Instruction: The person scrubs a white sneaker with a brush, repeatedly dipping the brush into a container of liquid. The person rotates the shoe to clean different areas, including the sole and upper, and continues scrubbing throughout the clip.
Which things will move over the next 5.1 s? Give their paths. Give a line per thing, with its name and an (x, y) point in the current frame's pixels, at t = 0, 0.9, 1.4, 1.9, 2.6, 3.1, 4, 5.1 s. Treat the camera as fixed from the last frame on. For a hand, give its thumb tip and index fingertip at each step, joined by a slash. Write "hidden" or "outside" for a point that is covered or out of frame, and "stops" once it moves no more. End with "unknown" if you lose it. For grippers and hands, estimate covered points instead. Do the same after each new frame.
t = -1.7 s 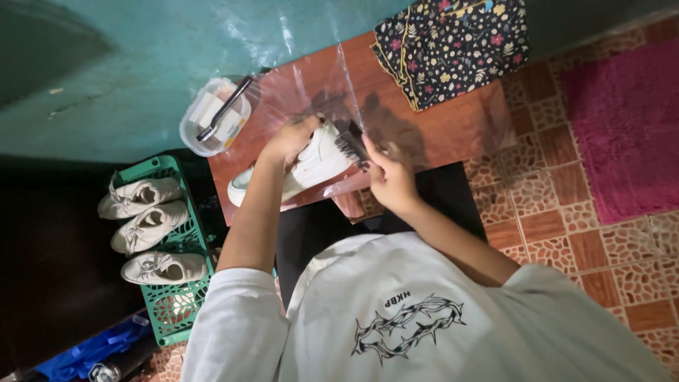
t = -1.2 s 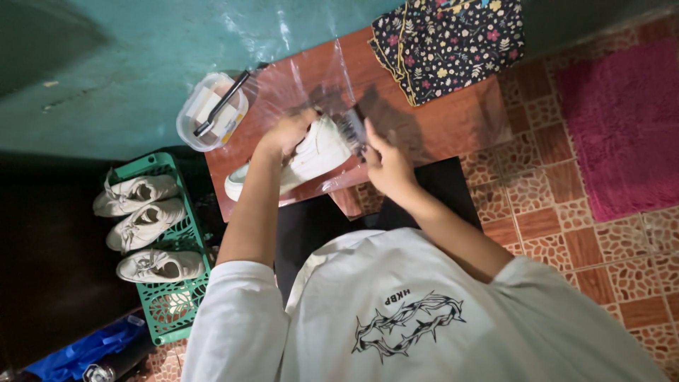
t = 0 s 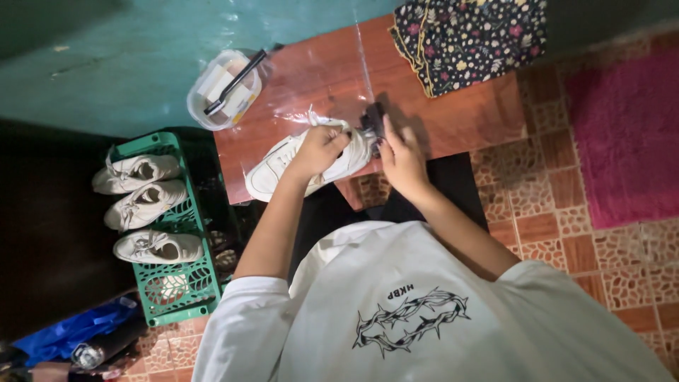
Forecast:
white sneaker: (297, 161) (334, 114) (294, 105) (299, 114) (328, 91) (326, 133) (322, 112) (339, 111)
black scrubbing brush: (372, 124) (435, 87) (418, 94) (368, 115) (407, 126) (379, 126) (329, 158) (335, 181)
left hand: (346, 137)/(339, 150) (309, 105)/(308, 126) (266, 110)/(272, 120) (278, 132)/(281, 137) (320, 127)/(310, 143) (306, 164)/(301, 170) (296, 160)/(297, 154) (315, 158)/(316, 165)
right hand: (383, 143)/(383, 118) (446, 101)/(462, 77) (431, 106)/(434, 80) (389, 117)/(370, 105) (416, 128)/(415, 105) (389, 143)/(392, 111) (343, 167)/(333, 156) (362, 161)/(347, 161)

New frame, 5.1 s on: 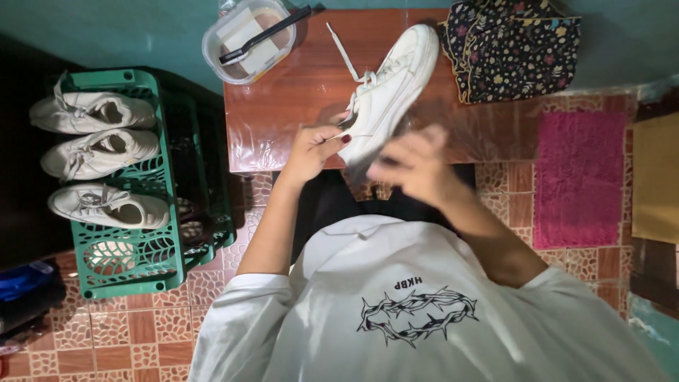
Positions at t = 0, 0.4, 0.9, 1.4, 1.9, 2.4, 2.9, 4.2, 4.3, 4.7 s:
white sneaker: (388, 95) (394, 91) (390, 79) (395, 88) (395, 87) (395, 82) (392, 80) (402, 71) (398, 74) (393, 67)
black scrubbing brush: (366, 168) (363, 173) (380, 159) (394, 148) (398, 149) (393, 161) (384, 172) (434, 132) (466, 111) (447, 120)
left hand: (349, 139)/(348, 147) (352, 139)/(354, 144) (363, 138)/(364, 145) (366, 139)/(367, 147) (370, 140)/(371, 146) (370, 137)/(372, 141) (366, 132)/(369, 137) (393, 116)/(398, 126) (393, 113)/(399, 122) (387, 112)/(394, 120)
right hand: (399, 153)/(385, 150) (392, 173)/(374, 170) (381, 200)/(364, 195) (414, 156)/(394, 155) (419, 162)/(403, 156) (414, 165)/(395, 168) (392, 187)/(387, 186) (444, 143)/(437, 133) (473, 131)/(474, 113) (455, 137)/(450, 124)

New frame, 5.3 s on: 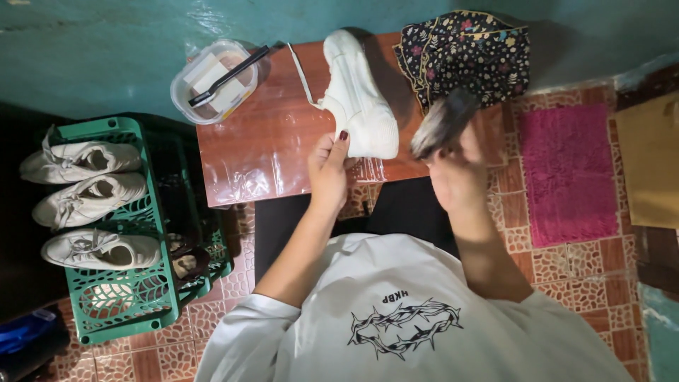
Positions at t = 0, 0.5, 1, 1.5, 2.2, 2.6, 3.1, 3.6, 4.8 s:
white sneaker: (359, 98) (359, 115) (358, 114) (357, 113) (356, 109) (357, 112) (339, 125) stops
black scrubbing brush: (443, 124) (380, 178) (386, 171) (372, 184) (369, 187) (386, 171) (409, 133) (393, 143) (353, 167)
left hand: (343, 137)/(350, 143) (339, 145)/(341, 155) (342, 142)/(345, 152) (341, 140)/(343, 151) (340, 134)/(343, 146) (337, 142)/(339, 152) (303, 163)/(299, 171) (303, 166)/(297, 174) (303, 153)/(303, 167)
right hand: (429, 146)/(457, 100) (404, 173)/(378, 186) (403, 175)/(388, 180) (379, 186)/(374, 192) (382, 184)/(365, 194) (392, 174)/(390, 177) (406, 153)/(412, 130) (395, 154)/(395, 129) (363, 163)/(347, 164)

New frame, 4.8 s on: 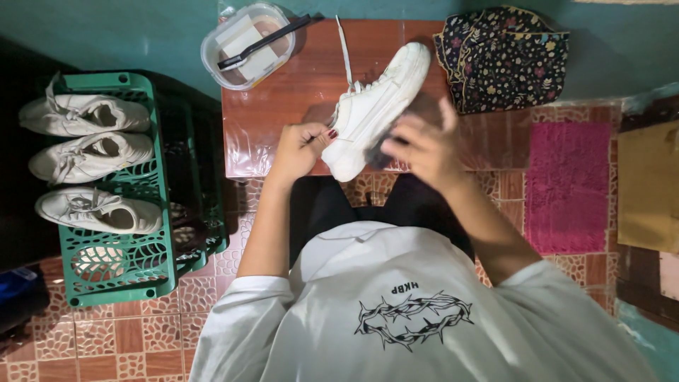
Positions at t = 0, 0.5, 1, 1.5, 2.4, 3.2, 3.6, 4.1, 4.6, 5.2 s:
black scrubbing brush: (386, 151) (386, 153) (377, 162) (377, 157) (398, 134) (401, 130) (384, 148) (398, 126) (407, 122) (409, 121)
left hand: (335, 130)/(333, 145) (337, 128)/(336, 142) (340, 130)/(339, 143) (342, 129)/(339, 142) (348, 122)/(350, 119) (349, 119)/(347, 120) (352, 121)/(348, 122) (355, 120)/(350, 123) stops
right hand: (397, 147)/(380, 146) (380, 175)/(362, 180) (392, 149)/(379, 148) (390, 171)/(372, 169) (415, 128)/(397, 124) (387, 162)/(372, 162) (420, 121)/(405, 116) (390, 159)/(373, 160) (422, 121)/(409, 118) (423, 123)/(418, 111)

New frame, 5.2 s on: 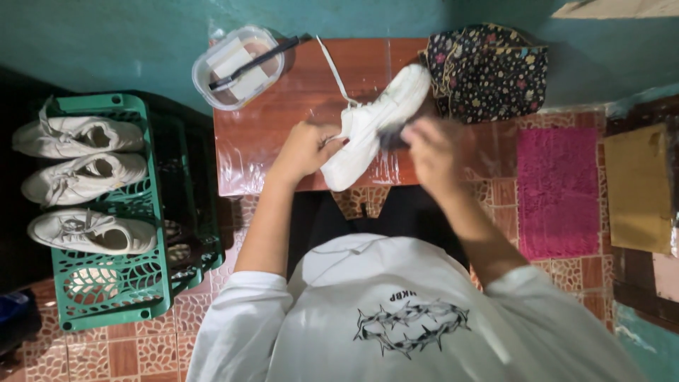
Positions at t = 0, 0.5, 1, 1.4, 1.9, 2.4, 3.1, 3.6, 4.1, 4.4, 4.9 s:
black scrubbing brush: (397, 137) (394, 140) (427, 123) (421, 126) (415, 136) (420, 133) (422, 133) (385, 146) (395, 132) (387, 140) (401, 131)
left hand: (345, 141)/(339, 144) (337, 137)/(335, 134) (338, 124)/(338, 121) (331, 119)/(331, 117) (332, 120)/(332, 118) (333, 119)/(332, 116) (335, 118)/(333, 115) (336, 123)/(335, 117) (340, 125)/(342, 118) (342, 123)/(345, 117) (347, 125)/(347, 120)
right hand: (410, 138)/(404, 127) (399, 147)/(393, 140) (421, 140)/(435, 107) (432, 133)/(431, 110) (432, 134)/(427, 115) (435, 136)/(430, 122) (443, 127)/(438, 115) (370, 160)/(378, 140) (379, 146)/(387, 126) (374, 147)/(382, 129) (385, 142)/(396, 122)

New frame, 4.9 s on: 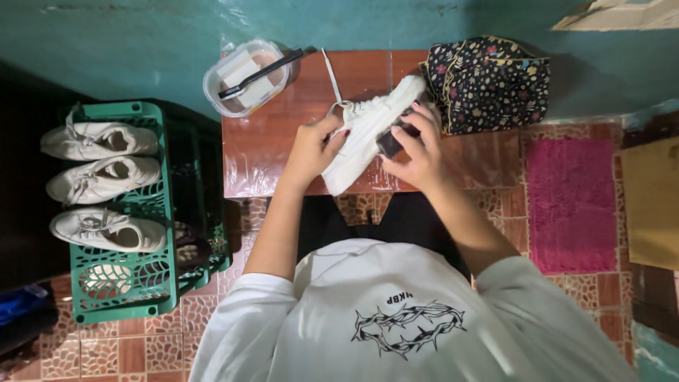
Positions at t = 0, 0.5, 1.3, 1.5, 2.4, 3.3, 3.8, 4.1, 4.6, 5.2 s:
black scrubbing brush: (397, 139) (388, 145) (364, 180) (362, 179) (371, 165) (385, 152) (367, 179) (386, 153) (360, 188) (377, 164)
right hand: (382, 150)/(392, 130) (372, 153)/(380, 135) (358, 179)/(363, 163) (351, 190)/(350, 176) (359, 175)/(370, 168) (372, 162)/(385, 154) (355, 191)/(365, 184) (366, 173)/(377, 169) (351, 203)/(358, 193) (366, 174)/(376, 168)

